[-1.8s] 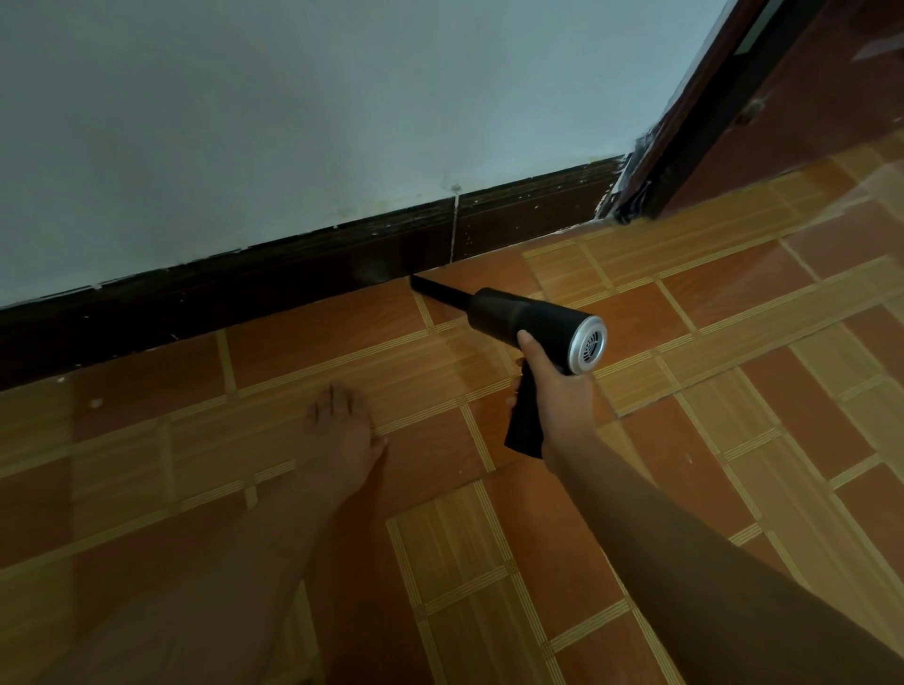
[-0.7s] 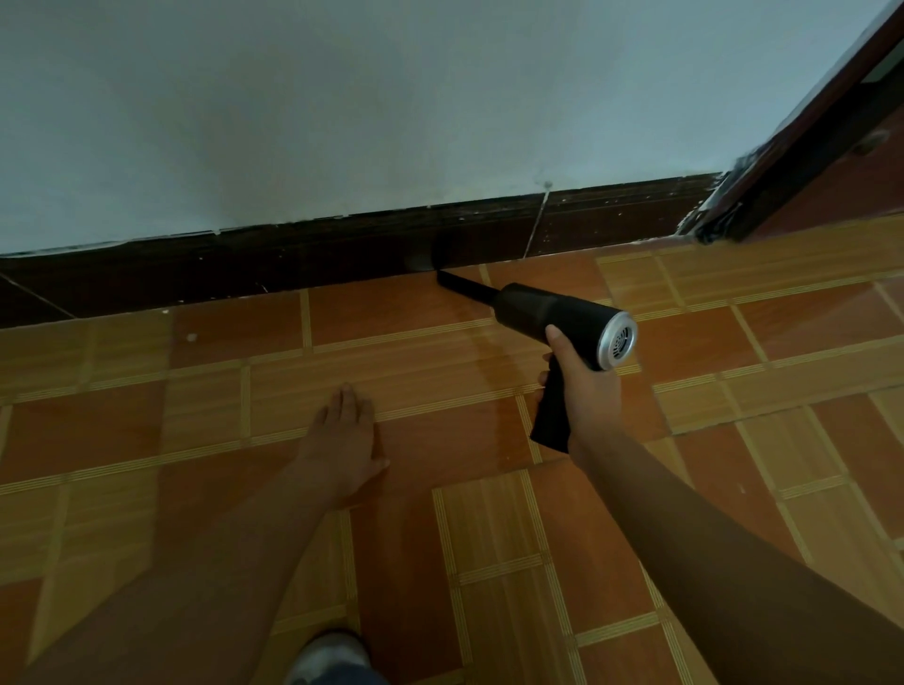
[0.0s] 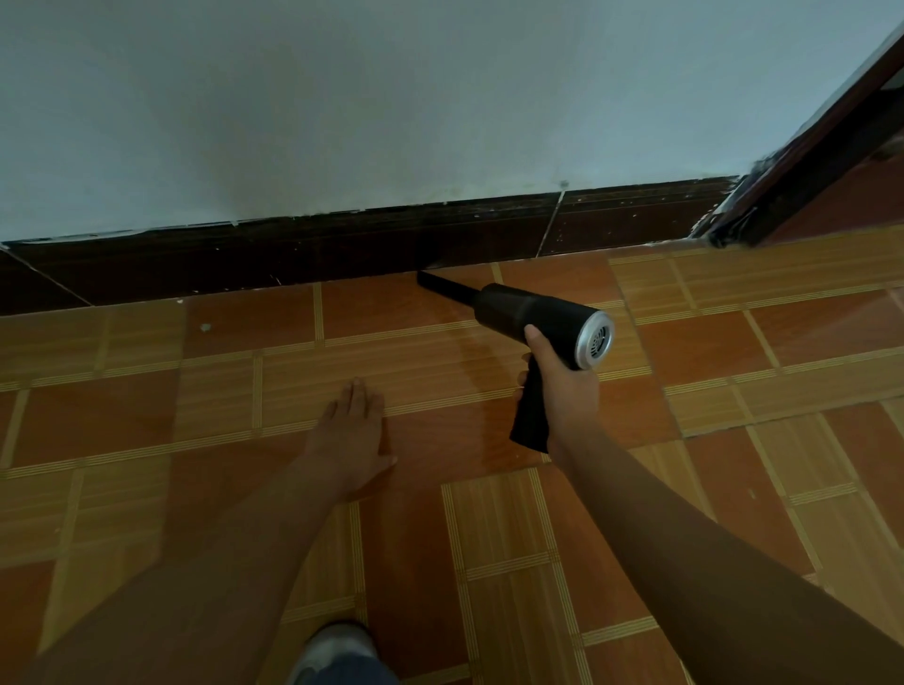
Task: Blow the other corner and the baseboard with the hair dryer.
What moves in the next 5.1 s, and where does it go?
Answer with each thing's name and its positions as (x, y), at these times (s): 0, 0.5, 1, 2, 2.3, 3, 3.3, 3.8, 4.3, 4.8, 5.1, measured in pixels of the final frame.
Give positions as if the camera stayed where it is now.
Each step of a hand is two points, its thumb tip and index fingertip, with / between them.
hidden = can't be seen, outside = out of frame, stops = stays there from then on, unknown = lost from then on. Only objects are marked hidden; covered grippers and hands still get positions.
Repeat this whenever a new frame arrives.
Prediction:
black handheld blower with narrow nozzle: (535, 322) (572, 319) (527, 322) (495, 322) (454, 320) (405, 319) (385, 318) (410, 314) (353, 312) (334, 310) (348, 310)
left hand: (398, 446)/(376, 380) (396, 448)/(377, 379) (376, 449)/(352, 382) (355, 458)/(323, 395) (348, 457)/(324, 395) (319, 459)/(282, 401) (313, 463)/(284, 401) (311, 464)/(283, 403) (296, 463)/(268, 404) (288, 461)/(252, 408) (284, 463)/(252, 408)
right hand: (523, 333)/(531, 341) (560, 331)/(566, 342) (517, 334)/(522, 344) (487, 335)/(497, 342) (446, 334)/(450, 349) (397, 332)/(407, 343) (378, 331)/(386, 348) (401, 328)/(411, 341) (344, 325)/(360, 339) (325, 321)/(341, 341) (337, 321)/(355, 339)

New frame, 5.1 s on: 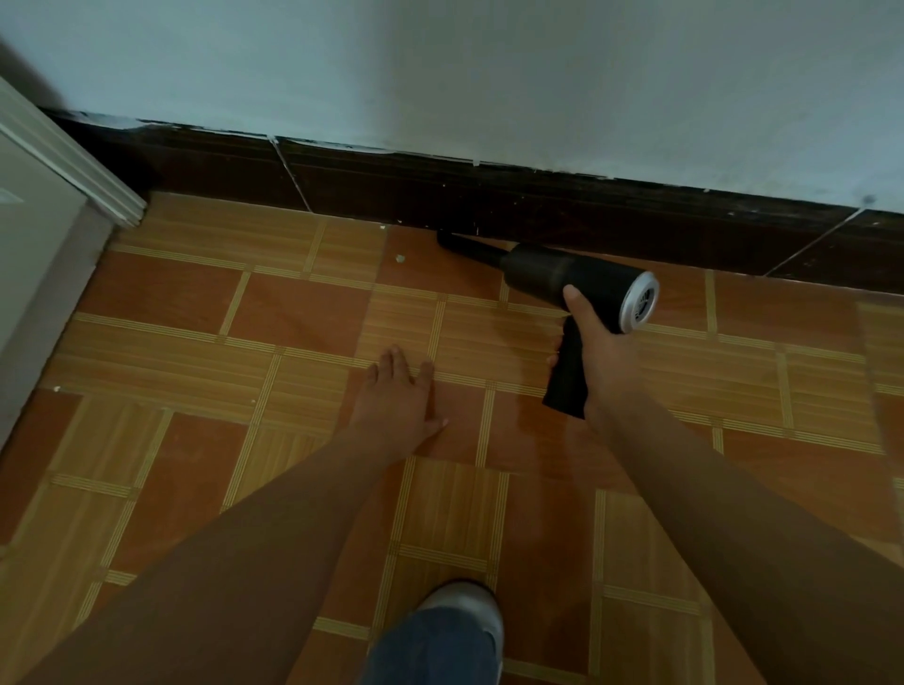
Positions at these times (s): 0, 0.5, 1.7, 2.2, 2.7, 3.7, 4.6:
black handheld blower with narrow nozzle: (572, 282) (544, 285) (509, 265) (508, 259) (508, 258) (519, 254) (484, 248)
left hand: (447, 411)/(427, 349) (446, 411)/(427, 347) (446, 413)/(428, 348) (447, 412)/(427, 348) (448, 410)/(428, 346) (430, 412)/(414, 348) (409, 419)/(384, 345)
right hand: (563, 292)/(561, 314) (534, 296)/(537, 319) (498, 273)/(504, 300) (497, 270)/(503, 292) (497, 270)/(505, 292) (509, 269)/(522, 287) (467, 275)/(491, 267)

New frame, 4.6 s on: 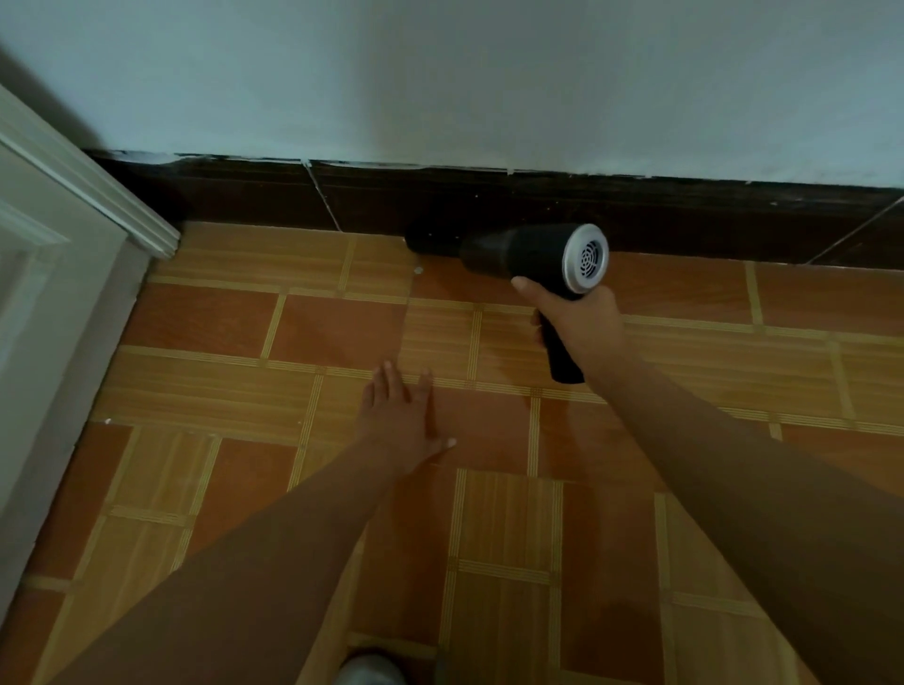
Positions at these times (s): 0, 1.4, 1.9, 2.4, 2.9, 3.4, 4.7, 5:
black handheld blower with narrow nozzle: (530, 256) (406, 324) (356, 318) (347, 316) (401, 334) (461, 349) (449, 372) (467, 371)
left hand: (456, 431)/(424, 358) (334, 419)/(291, 357) (331, 422)/(293, 359) (331, 422)/(292, 357) (334, 421)/(306, 357) (366, 425)/(353, 361) (374, 412)/(357, 356) (377, 407)/(356, 355)
right hand: (515, 285)/(537, 275) (434, 344)/(438, 316) (382, 336)/(386, 310) (377, 339)/(375, 310) (427, 362)/(431, 332) (481, 374)/(492, 346) (481, 399)/(481, 372) (495, 397)/(498, 368)

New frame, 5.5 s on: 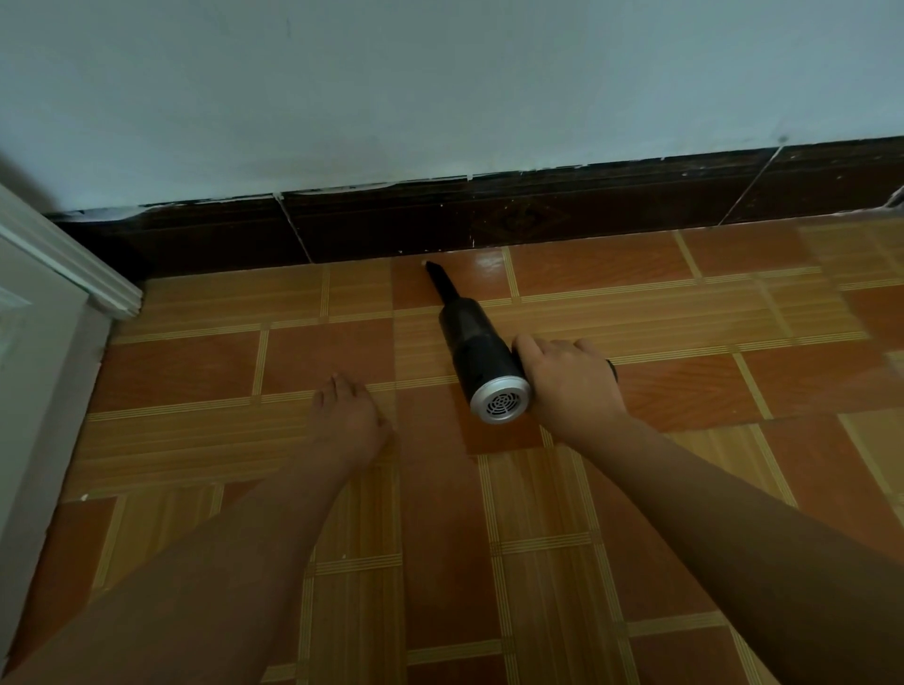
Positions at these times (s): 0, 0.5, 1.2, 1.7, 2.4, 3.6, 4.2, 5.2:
black handheld blower with narrow nozzle: (480, 353) (464, 351) (476, 341) (440, 342) (391, 341) (320, 339) (292, 336) (285, 338)
left hand: (387, 416)/(352, 374) (387, 414)/(352, 370) (383, 414)/(352, 371) (369, 414)/(349, 368) (327, 421)/(297, 377) (296, 436)/(269, 383) (287, 439)/(251, 385) (288, 442)/(250, 386)
right hand: (512, 373)/(514, 351) (499, 370)/(493, 346) (508, 358)/(503, 333) (474, 358)/(467, 333) (423, 356)/(417, 329) (352, 353)/(343, 328) (323, 353)/(316, 324) (316, 355)/(309, 327)

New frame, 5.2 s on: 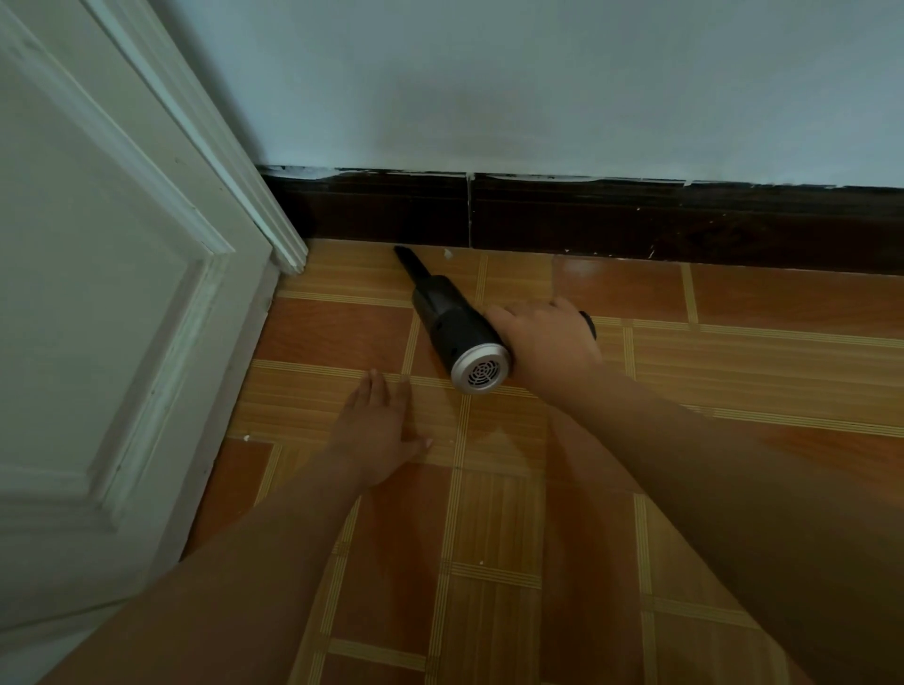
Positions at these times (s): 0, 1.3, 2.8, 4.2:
black handheld blower with narrow nozzle: (458, 328) (526, 336) (500, 328) (551, 329)
left hand: (433, 430)/(401, 364) (450, 423)/(435, 357) (452, 424)/(437, 356) (466, 422)/(457, 358)
right hand: (487, 351)/(483, 321) (555, 359)/(552, 331) (531, 351)/(526, 323) (580, 349)/(580, 327)

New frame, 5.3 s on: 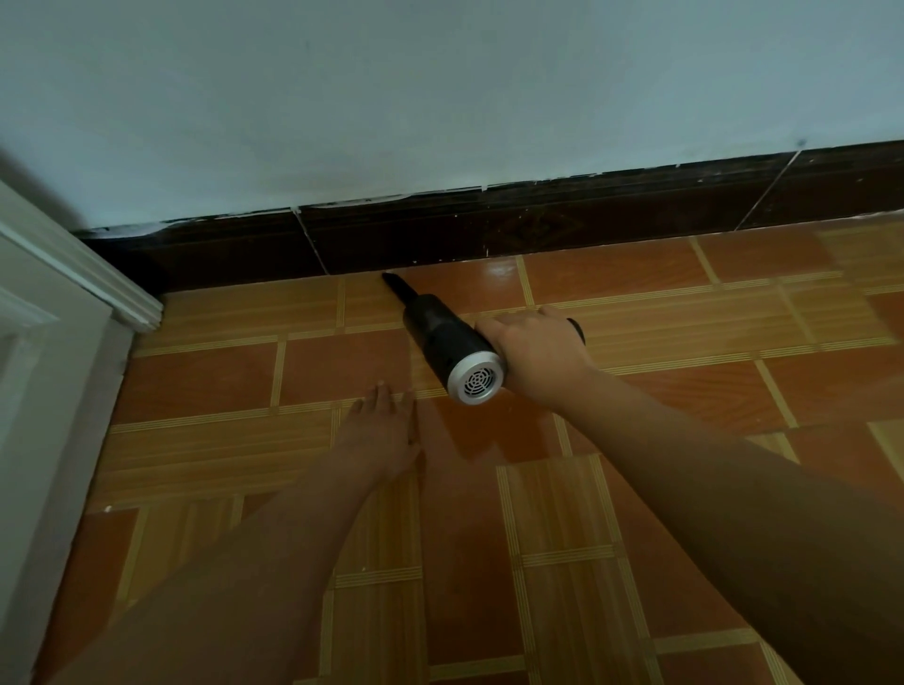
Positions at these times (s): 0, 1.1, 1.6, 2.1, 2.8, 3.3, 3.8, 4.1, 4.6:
black handheld blower with narrow nozzle: (451, 342) (512, 336) (556, 335) (567, 336) (513, 335) (510, 333) (538, 333) (518, 332) (520, 331)
left hand: (418, 433)/(407, 377) (446, 428)/(444, 377) stops
right hand: (481, 357)/(478, 333) (542, 355)/(540, 329) (586, 359)/(586, 335) (597, 360)/(596, 337) (542, 354)/(540, 331) (541, 352)/(538, 327) (567, 354)/(564, 332) (548, 347)/(543, 325) (549, 349)/(546, 328)

